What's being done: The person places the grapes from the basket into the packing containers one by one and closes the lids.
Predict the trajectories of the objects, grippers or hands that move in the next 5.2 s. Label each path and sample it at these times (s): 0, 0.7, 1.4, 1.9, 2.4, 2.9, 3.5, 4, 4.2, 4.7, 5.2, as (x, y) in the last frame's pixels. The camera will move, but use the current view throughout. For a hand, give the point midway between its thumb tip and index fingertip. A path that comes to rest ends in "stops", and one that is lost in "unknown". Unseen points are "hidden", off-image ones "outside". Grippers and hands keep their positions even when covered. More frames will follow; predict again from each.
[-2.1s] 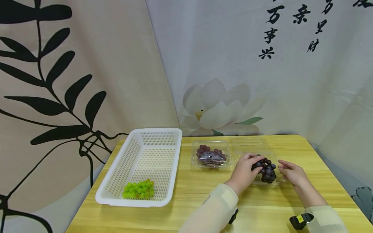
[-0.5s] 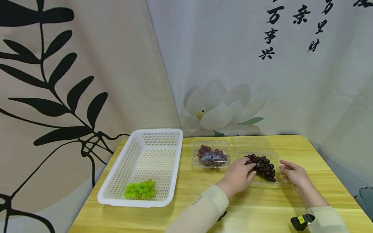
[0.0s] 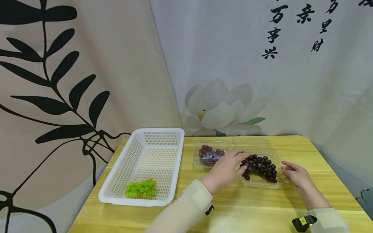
bunch of green grapes: (142, 190) (142, 190) (142, 190) (142, 190) (142, 190) (144, 188) (145, 187) (148, 178) (149, 174) (151, 164) (157, 157)
left hand: (246, 160) (208, 159) (170, 163) (151, 171) (145, 182) (141, 188) (140, 188) (143, 178) (143, 174) (144, 164) (149, 158)

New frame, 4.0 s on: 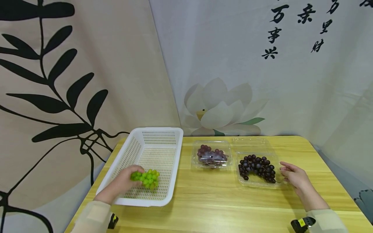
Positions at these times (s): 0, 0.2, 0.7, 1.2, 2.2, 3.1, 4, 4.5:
bunch of green grapes: (146, 179) (147, 174) (149, 164) (155, 157) (169, 149) (186, 146) (219, 149) (232, 151)
left hand: (141, 178) (142, 173) (142, 164) (148, 158) (161, 150) (178, 147) (210, 147) (222, 149)

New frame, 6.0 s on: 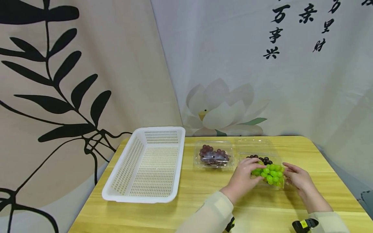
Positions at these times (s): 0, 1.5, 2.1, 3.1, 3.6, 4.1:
bunch of green grapes: (269, 174) (265, 174) (259, 172) (259, 171) (258, 172) (261, 174)
left hand: (262, 171) (260, 175) (270, 188) (274, 190) (280, 193) (250, 174)

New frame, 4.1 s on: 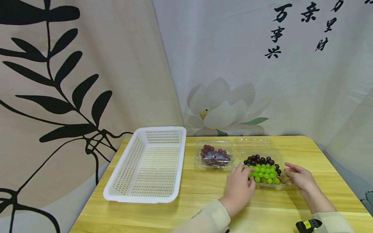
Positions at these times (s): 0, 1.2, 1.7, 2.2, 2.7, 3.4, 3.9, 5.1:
left hand: (252, 174) (243, 179) (244, 180) (244, 180) (244, 180) (244, 181) (244, 180) (242, 176)

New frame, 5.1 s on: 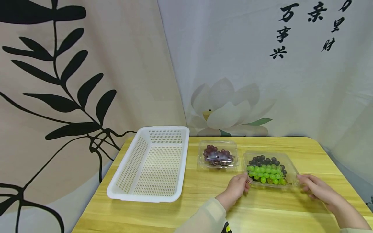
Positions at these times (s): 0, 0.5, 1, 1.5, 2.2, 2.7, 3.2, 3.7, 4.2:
right hand: (294, 176) (292, 186) (291, 187) (290, 186) (291, 167) (285, 161) (286, 161) (289, 168) unknown

